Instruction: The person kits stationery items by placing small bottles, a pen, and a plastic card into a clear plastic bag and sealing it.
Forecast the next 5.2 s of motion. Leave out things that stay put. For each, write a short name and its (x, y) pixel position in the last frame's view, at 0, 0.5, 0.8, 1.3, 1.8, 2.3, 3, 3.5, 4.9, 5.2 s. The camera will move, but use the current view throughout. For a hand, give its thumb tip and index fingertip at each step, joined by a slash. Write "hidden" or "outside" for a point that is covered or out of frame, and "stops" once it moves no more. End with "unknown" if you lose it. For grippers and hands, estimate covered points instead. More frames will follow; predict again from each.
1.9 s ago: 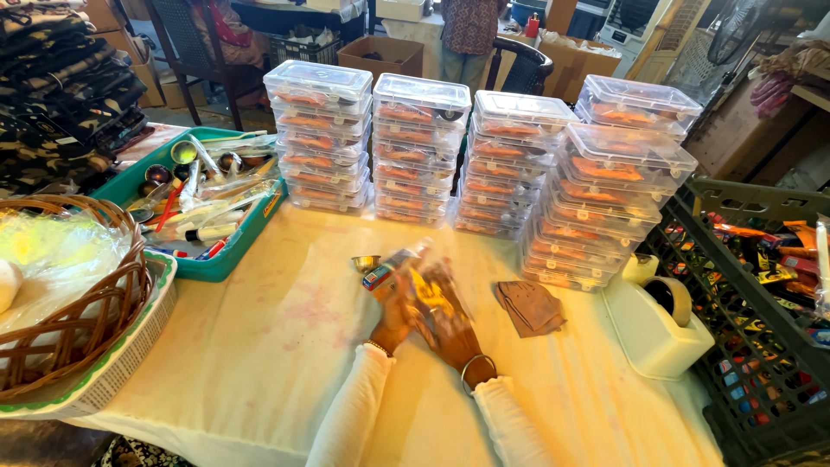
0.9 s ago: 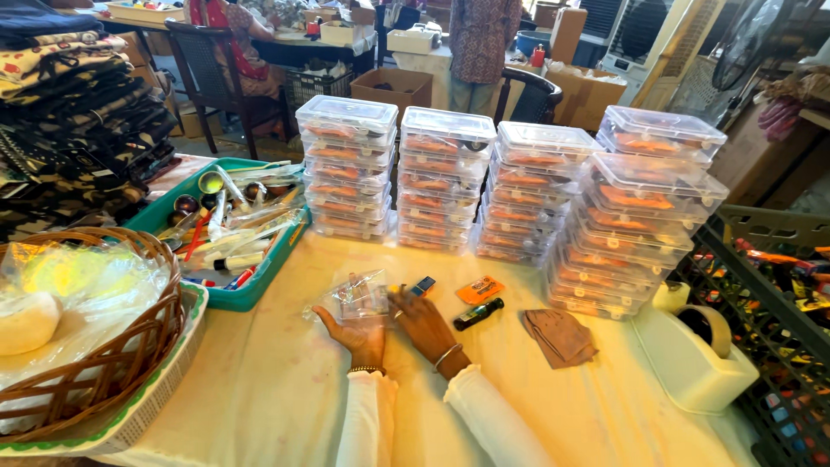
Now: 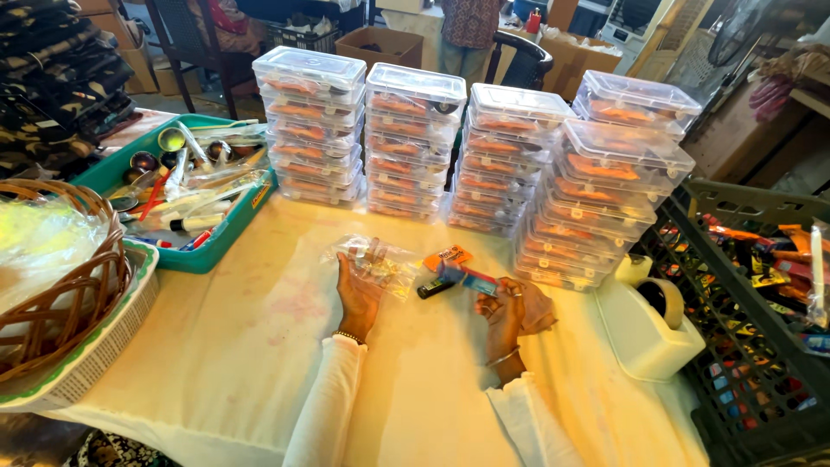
clear plastic bag: (373, 265) (388, 262) (417, 265) (424, 279) (442, 291) (443, 303) (447, 311) (443, 315) (407, 262) (407, 259)
small Colgate toothpaste box: (468, 279) (447, 278) (451, 279) (443, 271) (454, 269) (461, 279) (448, 286) (450, 284) (382, 240) (382, 241)
small dark bottle: (434, 287) (434, 287) (434, 287) (434, 287) (434, 287) (434, 287) (434, 287) (434, 287) (449, 295) (459, 291)
left hand: (336, 255)/(356, 241) (357, 254)/(381, 240) (392, 262)/(414, 245) (412, 276)/(420, 258) (431, 302)/(441, 272) (371, 255)/(411, 254) (428, 304)/(428, 274) (431, 299)/(432, 278) (368, 257)/(373, 251) (370, 258)/(374, 252)
right hand: (500, 287)/(500, 282) (470, 299)/(478, 285) (461, 303)/(470, 287) (462, 299)/(480, 280) (467, 293)/(490, 273) (472, 295)/(477, 279) (459, 300)/(476, 280) (463, 300)/(476, 285) (461, 306)/(460, 287) (468, 304)/(471, 284)

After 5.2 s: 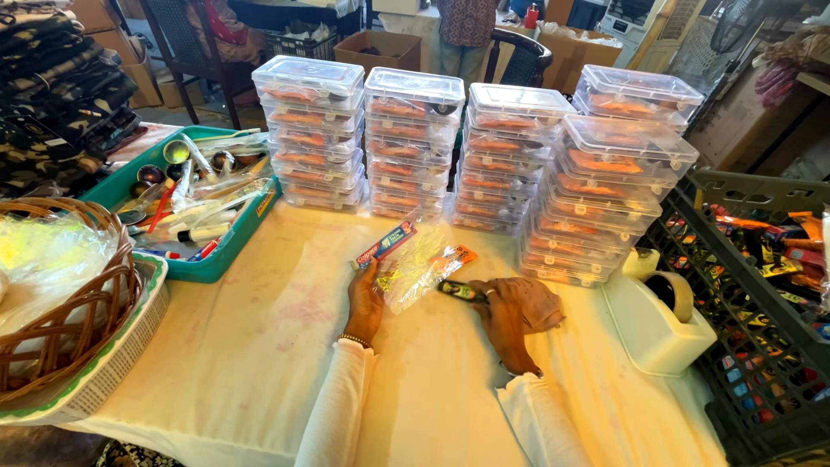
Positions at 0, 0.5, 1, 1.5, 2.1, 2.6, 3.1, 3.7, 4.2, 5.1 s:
clear plastic bag: (410, 261) (425, 285) (432, 298) (434, 297) (433, 293) (407, 261) (416, 266) (418, 267) (427, 274) (437, 287)
small Colgate toothpaste box: (384, 244) (412, 257) (429, 272) (431, 268) (432, 267) (390, 241) (405, 246) (400, 244) (411, 249) (431, 260)
small dark bottle: (462, 292) (486, 274) (452, 292) (446, 289) (428, 283) (393, 255) (402, 258) (401, 257) (415, 264) (433, 274)
orange sachet: (453, 259) (453, 259) (453, 259) (453, 259) (453, 259) (453, 259) (442, 259) (461, 297) (506, 273) (463, 296)
left hand: (372, 261)/(377, 255) (395, 268)/(397, 263) (411, 275)/(414, 272) (414, 278)/(417, 274) (420, 285)/(420, 275) (395, 269)/(388, 255) (404, 276)/(398, 259) (403, 273)/(396, 257) (409, 278)/(403, 261) (422, 289)/(421, 273)
right hand: (473, 304)/(475, 284) (488, 289)/(499, 268) (463, 305)/(481, 295) (465, 302)/(478, 289) (469, 298)/(471, 294) (485, 291)/(490, 279) (432, 287)/(438, 275) (461, 309)/(483, 299) (508, 281)/(520, 268) (486, 291)/(483, 276)

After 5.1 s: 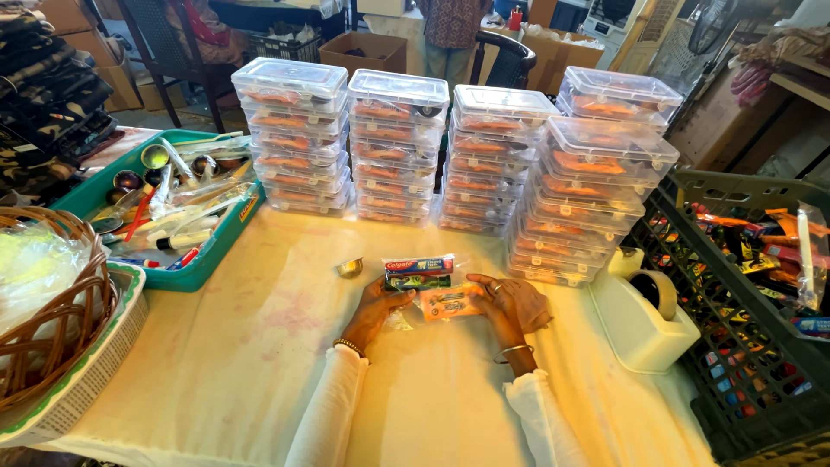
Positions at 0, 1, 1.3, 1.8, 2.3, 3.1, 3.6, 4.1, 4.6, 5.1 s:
clear plastic bag: (425, 292) (430, 293) (429, 295) (439, 297) (451, 324) (455, 283) (451, 275) (449, 272) (444, 272) (442, 269)
small Colgate toothpaste box: (419, 265) (430, 269) (432, 273) (439, 277) (462, 309) (477, 294) (465, 280) (465, 275) (458, 275) (458, 273)
small dark bottle: (419, 282) (425, 285) (425, 289) (434, 290) (449, 304) (461, 286) (448, 281) (448, 277) stops
orange sachet: (450, 302) (430, 306) (422, 308) (422, 311) (434, 329) (435, 281) (426, 279) (426, 275) stops
left hand: (410, 294)/(408, 278) (418, 307)/(411, 272) (419, 309)/(413, 273) (412, 306)/(418, 282) (415, 299)/(431, 296) (439, 265)/(440, 259) (423, 259)/(424, 253) (424, 255)/(425, 249) (421, 256)/(423, 250) (417, 252)/(420, 246)
right hand: (474, 296)/(472, 280) (463, 307)/(464, 303) (459, 311)/(452, 309) (483, 297)/(500, 267) (461, 317)/(459, 297) (473, 279)/(477, 264) (485, 264)/(486, 249) (487, 257)/(488, 250) (478, 257)/(478, 250) (479, 256)/(476, 251)

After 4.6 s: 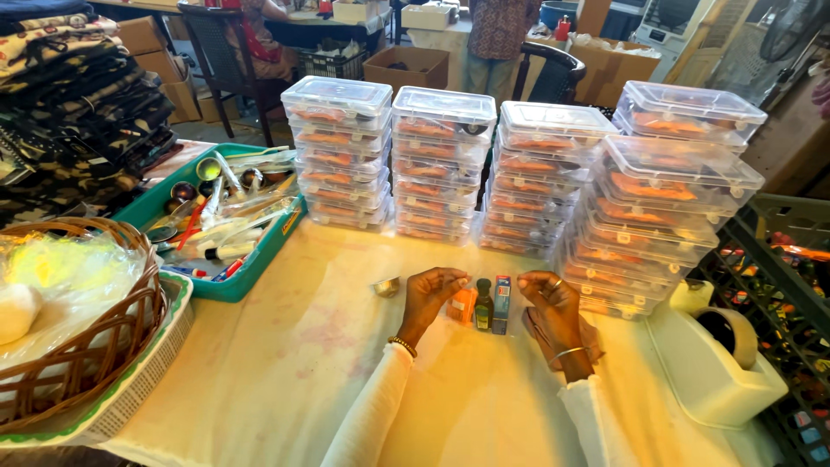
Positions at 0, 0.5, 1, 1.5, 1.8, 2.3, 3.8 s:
small Colgate toothpaste box: (501, 305) (500, 303) (500, 305) (499, 306) (497, 304) (499, 299) (500, 288)
small dark bottle: (482, 306) (483, 303) (482, 305) (482, 305) (479, 302) (482, 297) (484, 287)
orange sachet: (462, 305) (462, 301) (460, 301) (459, 302) (457, 299) (461, 296) (463, 284)
left hand: (460, 283)/(463, 276) (456, 278)/(460, 271) (450, 277)/(454, 274) (449, 280)/(452, 279) (444, 282)/(445, 282) (445, 286)/(449, 286) (457, 309)/(467, 301)
right hand: (523, 287)/(523, 279) (523, 285)/(521, 279) (524, 294)/(523, 292) (528, 299)/(524, 300) (528, 305)/(525, 303) (532, 304)/(527, 301) (531, 316)/(524, 306)

